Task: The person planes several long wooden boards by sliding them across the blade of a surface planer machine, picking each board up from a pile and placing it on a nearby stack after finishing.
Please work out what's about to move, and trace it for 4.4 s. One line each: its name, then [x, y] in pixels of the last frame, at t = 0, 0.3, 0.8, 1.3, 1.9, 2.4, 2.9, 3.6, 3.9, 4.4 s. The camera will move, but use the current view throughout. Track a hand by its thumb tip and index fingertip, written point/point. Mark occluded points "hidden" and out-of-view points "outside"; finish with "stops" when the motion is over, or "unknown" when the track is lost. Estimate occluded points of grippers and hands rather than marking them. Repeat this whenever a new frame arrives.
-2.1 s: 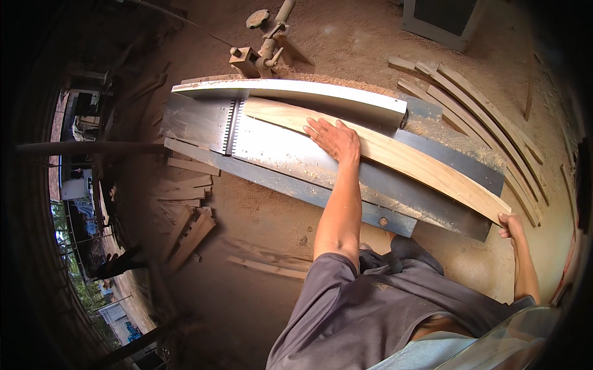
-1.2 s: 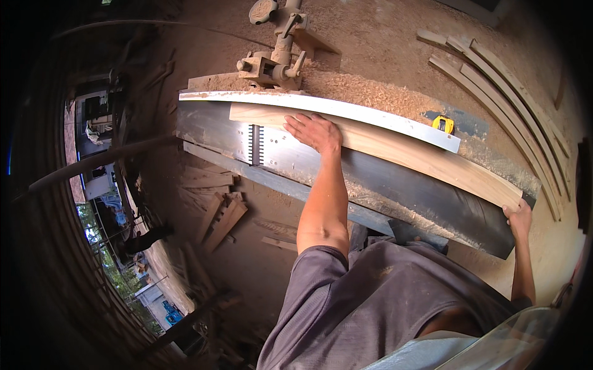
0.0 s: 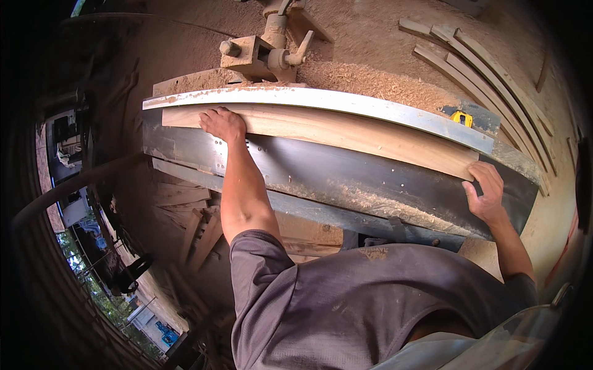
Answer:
long pale wooden board: [320, 128] [307, 125] [280, 124] [262, 121] [241, 123] [217, 122] [193, 121] [179, 117] [199, 126] [380, 144]
left hand: [220, 109]/[214, 111] [218, 107]/[212, 108] [196, 110]/[195, 111] [200, 106]/[194, 108] [211, 105]/[203, 108] [195, 110]/[189, 109] [172, 112]/[170, 111] [167, 107]/[164, 107] [211, 110]/[201, 110] [386, 132]/[355, 125]
right hand: [471, 184]/[471, 168] [446, 172]/[437, 162] [414, 162]/[403, 153] [359, 148]/[344, 140] [279, 140]/[272, 128] [249, 137]/[242, 124] [211, 132]/[211, 124] [210, 133]/[193, 124] [283, 149]/[260, 137] [509, 210]/[511, 181]

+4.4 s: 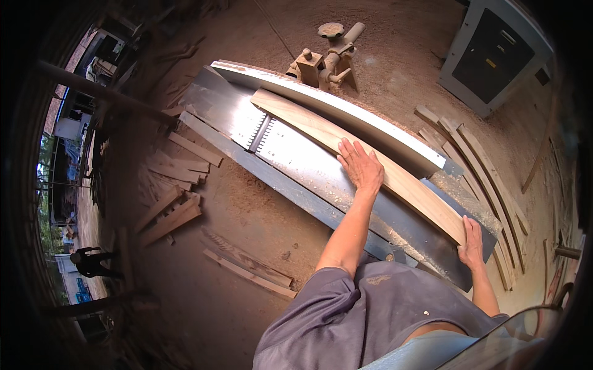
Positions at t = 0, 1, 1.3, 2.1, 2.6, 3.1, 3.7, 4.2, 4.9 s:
long pale wooden board: [366, 159] [370, 164] [367, 163] [350, 153] [341, 143] [329, 136] [314, 129] [301, 121] [314, 124]
left hand: [373, 153]/[353, 142] [312, 118]/[299, 112] [306, 116]/[295, 111] [287, 107]/[278, 102] [275, 101]/[268, 98] [265, 98]/[259, 95] [254, 94]/[249, 91] [244, 90]/[239, 89] [290, 108]/[278, 103]
right hand: [464, 247]/[467, 217] [484, 241]/[485, 235] [480, 241]/[482, 235] [469, 235]/[471, 228] [459, 224]/[462, 216] [450, 216]/[453, 209] [437, 208]/[448, 203] [423, 195]/[433, 192] [408, 190]/[403, 178]

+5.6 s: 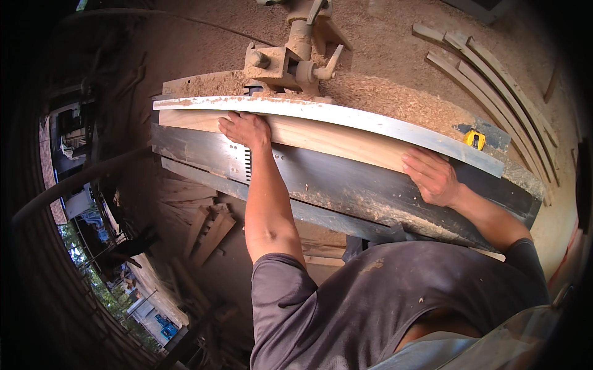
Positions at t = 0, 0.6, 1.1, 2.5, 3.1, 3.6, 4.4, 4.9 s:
long pale wooden board: [301, 134] [271, 127] [254, 123] [238, 125] [214, 126] [197, 118] [182, 159] [296, 225]
left hand: [243, 114]/[233, 114] [222, 110]/[215, 108] [208, 109]/[203, 107] [216, 109]/[207, 110] [194, 110]/[191, 110] [180, 105]/[182, 103] [254, 229]/[251, 224] [305, 229]/[318, 214]
right hand: [420, 176]/[411, 167] [385, 164]/[374, 156] [361, 157]/[346, 148] [269, 141]/[263, 131] [238, 139]/[233, 125] [224, 132]/[215, 123] [248, 186]/[235, 157] [401, 272]/[368, 266]

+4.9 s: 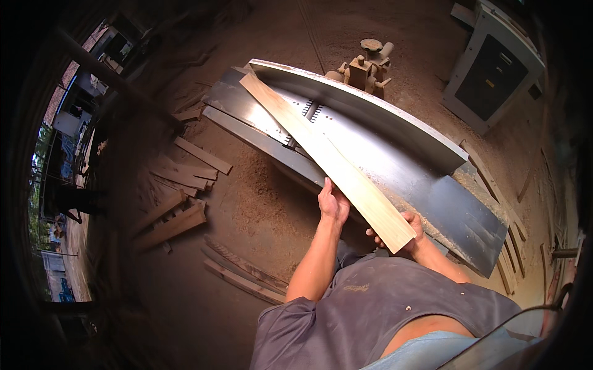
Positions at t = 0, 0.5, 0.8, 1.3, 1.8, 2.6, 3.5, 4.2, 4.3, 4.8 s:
long pale wooden board: [329, 159] [354, 181] [346, 182] [353, 124] [454, 222] [445, 211] [468, 247] [448, 199] [442, 189] [405, 158]
left hand: [326, 178]/[341, 170] [320, 159]/[334, 151] [310, 150]/[323, 146] [367, 125]/[350, 108] [456, 240]/[474, 217] [447, 221]/[446, 207] [486, 227]/[469, 219] [427, 164]/[415, 157] [412, 152]/[401, 146] [377, 129]/[368, 124]
right hand: [405, 215]/[374, 215] [440, 256]/[423, 250] [434, 263]/[420, 251] [394, 222]/[397, 200] [518, 262]/[516, 227] [504, 265]/[499, 261] [524, 295]/[521, 294] [516, 255]/[516, 258] [511, 247]/[513, 251] [501, 219]/[500, 221]

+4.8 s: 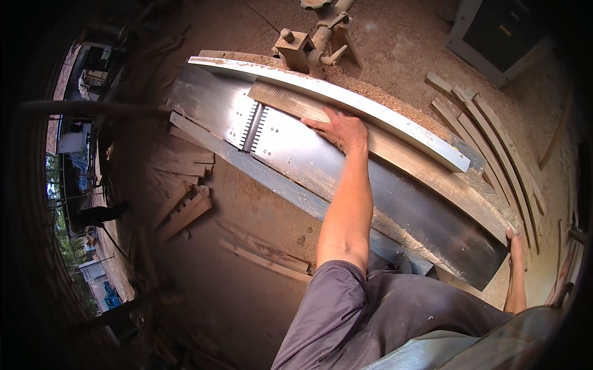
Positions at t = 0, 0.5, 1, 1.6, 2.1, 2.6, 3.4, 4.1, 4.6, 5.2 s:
long pale wooden board: [382, 146] [380, 148] [367, 145] [334, 129] [326, 122] [305, 118] [278, 103] [261, 100] [244, 99] [232, 91]
left hand: [339, 114]/[327, 109] [323, 109]/[310, 101] [295, 99]/[285, 92] [249, 86]/[246, 77] [249, 86]/[238, 77] [228, 77]/[222, 75] [247, 86]/[240, 86] [249, 81]/[244, 81] [227, 82]/[228, 79] [214, 79]/[216, 72]
right hand: [509, 225]/[508, 223] [501, 224]/[508, 221] [487, 218]/[500, 215] [456, 208]/[472, 191] [442, 201]/[434, 192] [417, 184]/[407, 174] [348, 143]/[339, 133] [290, 117]/[290, 106] [269, 116]/[266, 100] [253, 112]/[249, 92]

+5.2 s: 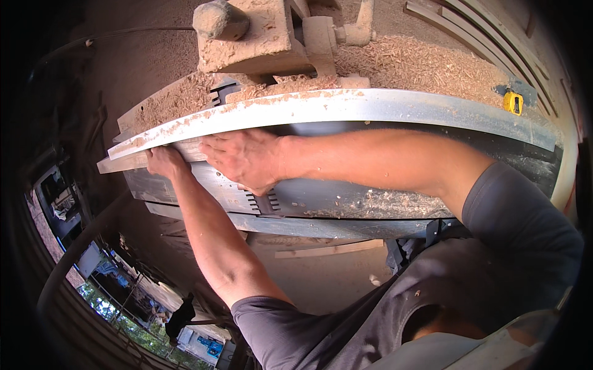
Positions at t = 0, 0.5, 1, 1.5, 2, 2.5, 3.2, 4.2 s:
long pale wooden board: [185, 152] [163, 168] [137, 177] [222, 237] [435, 232] [463, 223] [520, 157] [528, 143]
left hand: [154, 146]/[151, 136] [142, 164]/[142, 158] [205, 222]/[189, 225] [337, 247]/[320, 238] [369, 227]/[379, 198] [364, 231]/[378, 188] [541, 173]/[531, 164] [537, 167]/[520, 163]
right hand: [240, 172]/[212, 150] [213, 192]/[183, 170] [211, 177]/[179, 172] [354, 245]/[318, 208] [534, 237]/[509, 242] [554, 220]/[542, 217] [568, 185]/[563, 177] [572, 163]/[568, 163]

